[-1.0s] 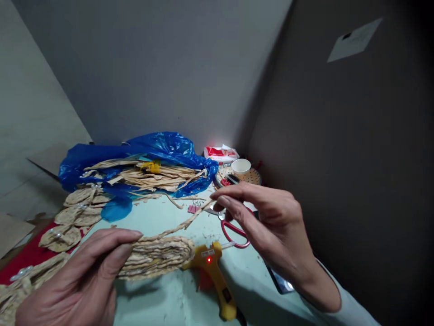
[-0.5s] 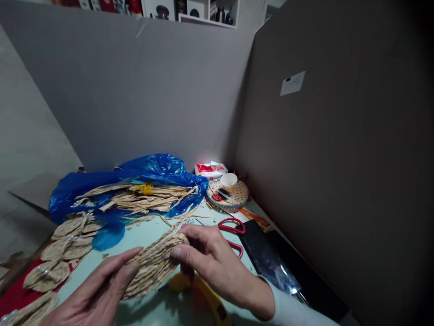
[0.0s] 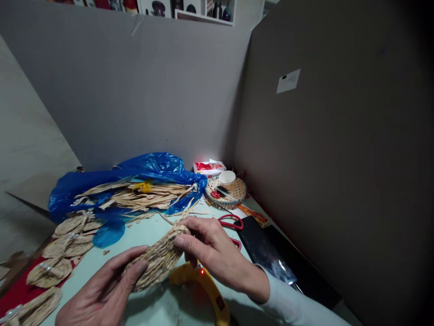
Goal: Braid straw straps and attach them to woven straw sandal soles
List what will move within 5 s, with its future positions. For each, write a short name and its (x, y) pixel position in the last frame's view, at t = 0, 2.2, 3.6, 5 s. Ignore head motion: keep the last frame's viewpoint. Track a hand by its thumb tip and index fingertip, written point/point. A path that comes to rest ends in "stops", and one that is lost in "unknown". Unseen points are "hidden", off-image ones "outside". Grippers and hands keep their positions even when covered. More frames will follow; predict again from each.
woven straw sole with braided tail: (157, 259) (150, 285) (135, 301) (133, 300)
left hand: (137, 257)/(134, 250) (140, 254)/(137, 247) (120, 267)/(117, 287) (121, 267)/(123, 279)
right hand: (174, 240)/(183, 251) (199, 259)/(200, 266) outside outside

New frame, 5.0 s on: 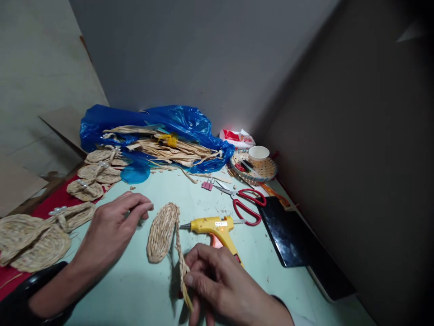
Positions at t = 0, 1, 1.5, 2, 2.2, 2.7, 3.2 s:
woven straw sole with braided tail: (163, 232) (172, 226) (176, 221) (185, 196) (184, 192) (182, 191) (184, 194)
yellow hot glue gun: (218, 232) (218, 232) (218, 232) (218, 232) (218, 232) (222, 231) (239, 230)
left hand: (152, 203)/(152, 213) (172, 211)/(172, 197) (182, 196)/(179, 191) unknown
right hand: (176, 275)/(186, 280) (187, 257)/(191, 255) (183, 263)/(189, 256) (180, 217)/(179, 216) (184, 220)/(182, 225) (222, 233)/(219, 225) (250, 223)/(244, 219)

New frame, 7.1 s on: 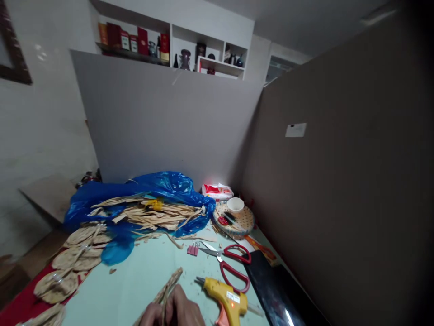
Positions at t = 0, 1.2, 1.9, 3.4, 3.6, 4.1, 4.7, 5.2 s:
woven straw sole with braided tail: hidden (156, 291) (152, 283) (160, 276) (160, 277) (156, 277) (143, 272) (146, 276)

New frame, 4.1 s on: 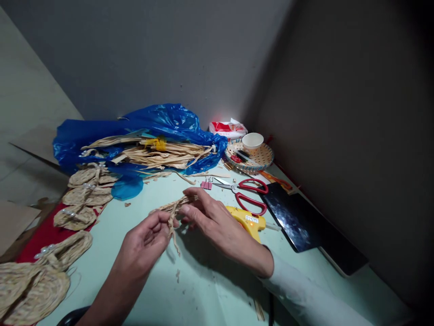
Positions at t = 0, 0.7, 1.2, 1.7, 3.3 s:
woven straw sole with braided tail: (172, 208) (157, 204) (161, 207) stops
left hand: (180, 226)/(176, 224) (180, 219)/(175, 231) (186, 223)/(179, 232) (187, 223)/(182, 225) (187, 228)/(181, 235)
right hand: (181, 206)/(180, 199) (169, 206)/(170, 200) (180, 237)/(185, 240) (196, 230)/(195, 238) (193, 230)/(194, 240)

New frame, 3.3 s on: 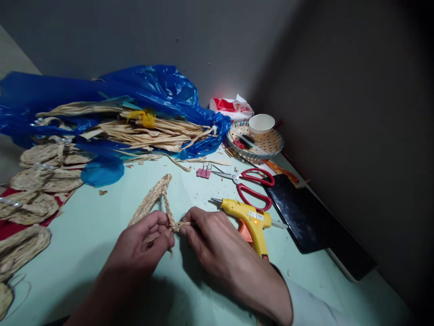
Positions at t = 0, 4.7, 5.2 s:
wide dried straw husk strip: hidden (171, 108) (186, 98)
right hand: (186, 229)/(186, 240) (186, 115)/(186, 105) (204, 92)/(205, 86)

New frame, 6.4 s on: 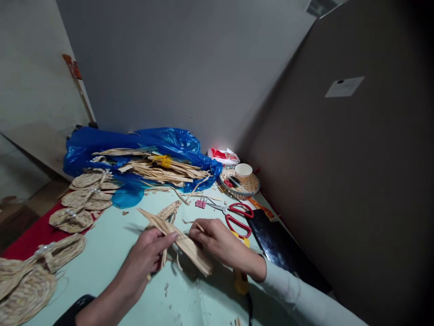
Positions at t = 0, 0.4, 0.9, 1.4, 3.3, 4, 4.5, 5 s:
woven straw sole with braided tail: (165, 216) (164, 216) (163, 216) (162, 214) (185, 230) (185, 230) (174, 222) (175, 216)
wide dried straw husk strip: (178, 240) (178, 239) (175, 234) (169, 229) (212, 221) (212, 222) (217, 231) (195, 247)
left hand: (182, 231)/(176, 240) (186, 231)/(183, 235) (184, 227)/(176, 235) (185, 228)/(176, 239) (173, 289)/(181, 287) outside/(201, 323) (180, 244)/(184, 242) (183, 226)/(181, 228)
right hand: (189, 234)/(197, 244) (182, 242)/(192, 246) (188, 178)/(191, 173) (181, 240)/(182, 239) (206, 228)/(214, 239) (205, 229)/(210, 237) (216, 216)/(209, 238) (197, 243)/(200, 251)

